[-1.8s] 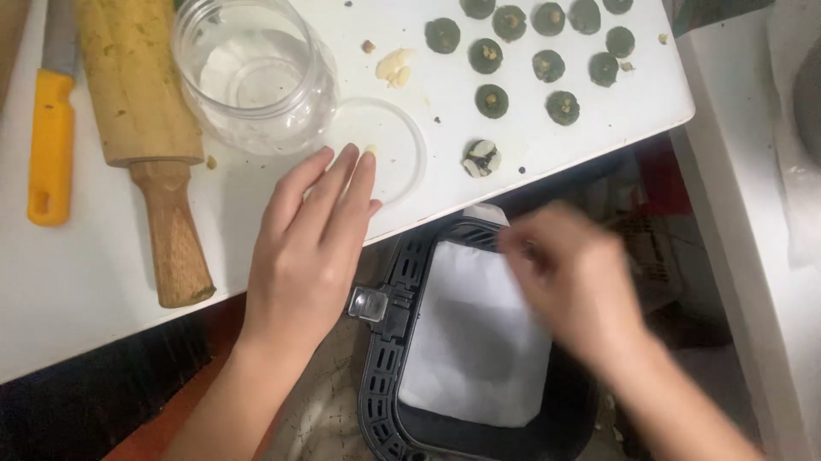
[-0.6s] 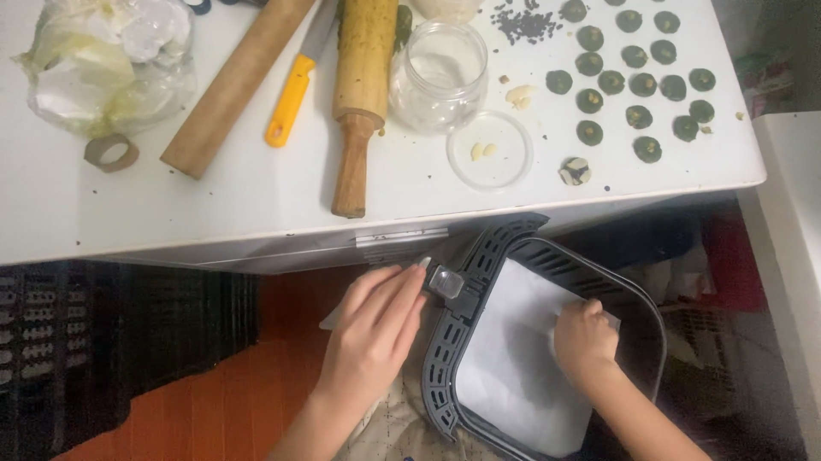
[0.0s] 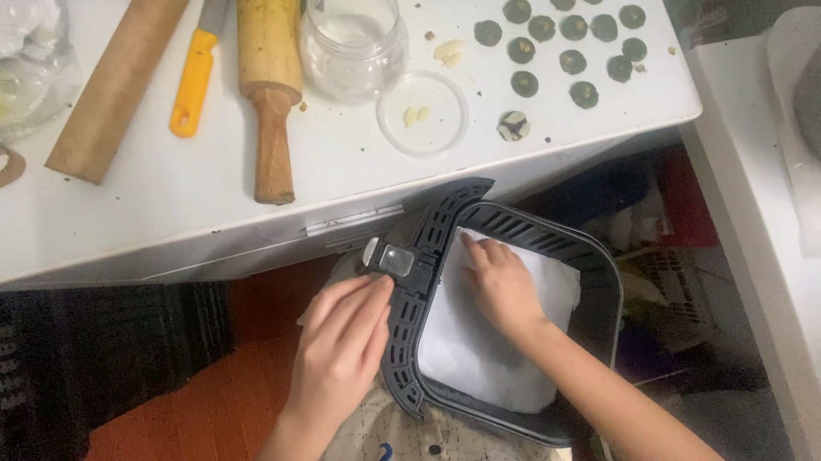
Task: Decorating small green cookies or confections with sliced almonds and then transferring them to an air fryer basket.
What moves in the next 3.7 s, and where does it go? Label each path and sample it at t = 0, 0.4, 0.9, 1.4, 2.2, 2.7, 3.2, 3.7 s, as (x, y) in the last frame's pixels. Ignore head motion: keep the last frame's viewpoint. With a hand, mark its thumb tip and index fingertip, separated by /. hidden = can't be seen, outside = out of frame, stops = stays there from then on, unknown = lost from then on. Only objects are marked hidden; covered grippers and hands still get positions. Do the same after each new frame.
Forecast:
white parchment paper: (494, 323) (492, 329) (517, 320) (386, 298) (97, 338) (133, 306) (149, 329) (132, 328)
left hand: (384, 310)/(385, 281) (381, 317)/(384, 284) (370, 320)/(372, 289) (201, 340)/(269, 312) (36, 442)/(58, 400) (104, 398)/outside outside outside
right hand: (474, 273)/(473, 239) (497, 257)/(472, 238) (616, 315)/(582, 281) (642, 374)/(641, 348) (83, 71)/(13, 16) (78, 15)/outside (100, 13)/outside outside

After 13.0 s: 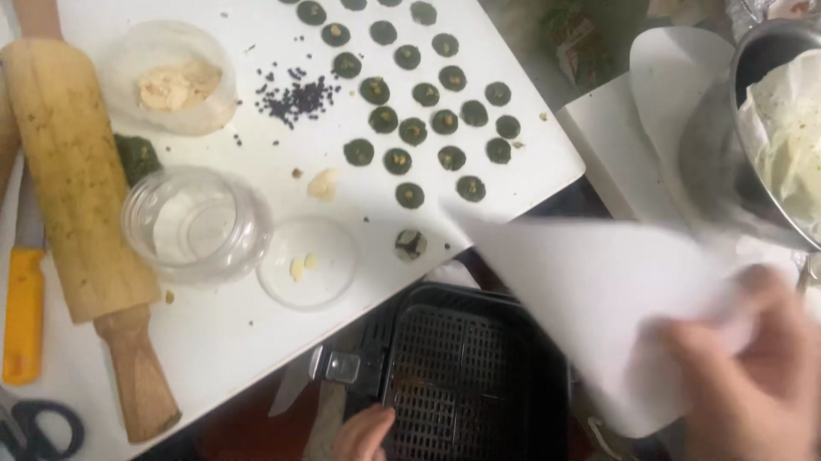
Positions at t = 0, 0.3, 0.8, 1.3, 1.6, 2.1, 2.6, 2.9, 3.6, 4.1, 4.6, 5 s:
white parchment paper: (609, 301) (494, 417) (456, 410) (456, 391) (452, 399) (436, 366) stops
green cookie topped with almond slices: (410, 243) (410, 243) (410, 243) (410, 243) (410, 243) (410, 243) (410, 243) (421, 249) (422, 263) (438, 425) (444, 435) (445, 428)
left hand: (375, 444)/(383, 417) (370, 449)/(371, 403) outside/(442, 445) (434, 442)/(424, 395) (432, 437)/(428, 393) (434, 436)/(431, 411) (434, 436)/(437, 416) (436, 440)/(436, 416) (421, 442)/(429, 416) outside/(434, 378) outside/(453, 407) (453, 453)/(454, 395)
right hand: (668, 313)/(688, 318) (539, 373)/(538, 344) (497, 379)/(494, 339) (503, 372)/(500, 333) (490, 389)/(488, 344) (401, 188)/(389, 157) (426, 277)/(429, 228) (422, 273)/(430, 234) (424, 281)/(426, 259) (450, 433)/(430, 397) (458, 442)/(432, 404) (453, 431)/(435, 402)

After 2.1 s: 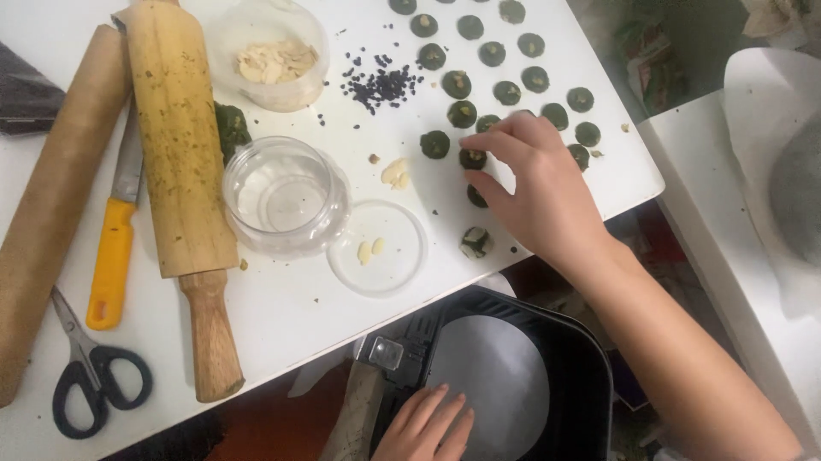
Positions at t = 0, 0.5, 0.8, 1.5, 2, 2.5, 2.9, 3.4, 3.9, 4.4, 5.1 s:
green cookie topped with almond slices: (476, 242) (476, 242) (482, 246) (482, 259) (492, 424) (491, 436) (488, 431) (473, 346) (446, 345) (435, 343) (437, 341)
left hand: (468, 440)/(466, 414) (467, 440)/(470, 420) (469, 444)/(469, 420) (456, 443)/(466, 418) outside/(495, 374) outside/(507, 407) (500, 455)/(507, 396) (406, 378)/(397, 339) (397, 355)/(392, 357) (394, 363)/(386, 362) (392, 361)/(386, 356)
right hand: (475, 181)/(469, 149) (487, 273)/(494, 225) (482, 270)/(493, 231) (484, 277)/(486, 256) (504, 433)/(483, 394) (506, 445)/(479, 403) (498, 434)/(479, 403) (478, 352)/(478, 341) (452, 354)/(451, 343) (435, 354)/(437, 340) (440, 355)/(439, 333)

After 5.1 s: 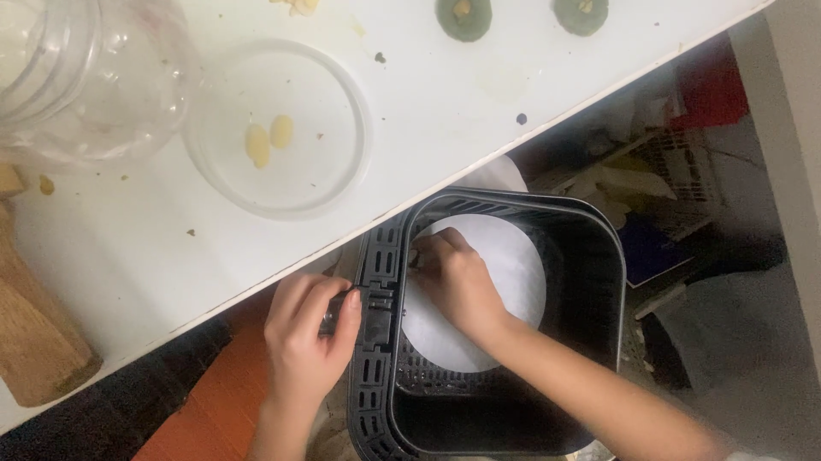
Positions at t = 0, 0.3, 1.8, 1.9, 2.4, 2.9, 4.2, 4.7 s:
green cookie topped with almond slices: (416, 259) (415, 260) (388, 306) stops
small round green cookie: (463, 14) (463, 14) (463, 14) (463, 14) (463, 14) (445, 23) (428, 64) (427, 79)
left hand: (353, 292)/(345, 287) (353, 292)/(344, 287) (311, 377)/(287, 338) (299, 388)/(269, 352) (201, 399)/(146, 376) (204, 417)/(159, 390) (208, 404)/(170, 374) (191, 418)/(148, 390)
right hand: (419, 275)/(416, 250) (417, 275)/(414, 252) (459, 247)/(460, 233) (462, 208)/(464, 182) (479, 67)/outside (441, 59)/(470, 7) (456, 114)/(434, 69) (453, 112)/(439, 77)

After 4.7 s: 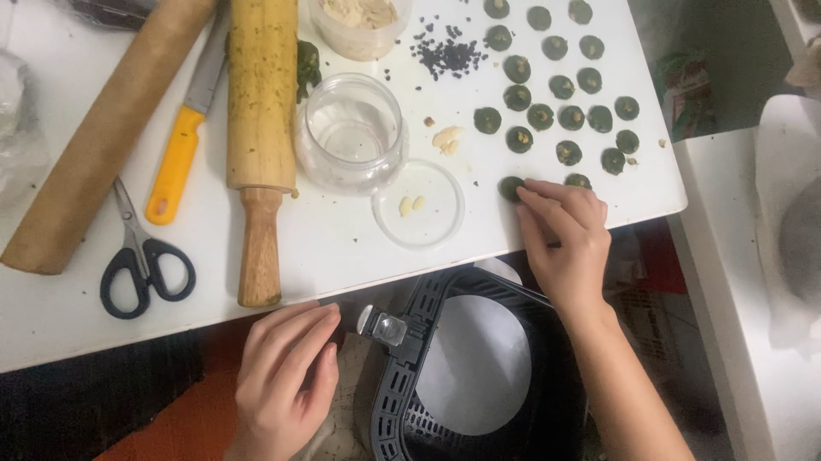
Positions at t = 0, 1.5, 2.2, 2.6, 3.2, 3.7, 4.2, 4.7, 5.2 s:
small round green cookie: (512, 188) (514, 185) (514, 185) (514, 185) (520, 197) (518, 200) (515, 207) (513, 195) (499, 192)
left hand: (332, 343)/(331, 310) (236, 336)/(226, 307) (243, 338)/(228, 307) (245, 325)/(234, 293) (255, 306)/(212, 268) (260, 307)/(220, 266) (255, 302)/(207, 260) (248, 298)/(199, 259) (303, 286)/(292, 254)
right hand: (525, 208)/(523, 190) (441, 56)/(439, 41) (283, 174)/(370, 171) (548, 72)/(458, 153) (536, 237)/(527, 201) (518, 244)/(522, 202) (512, 228)/(541, 199) (500, 209)/(525, 179) (527, 206)/(542, 188)

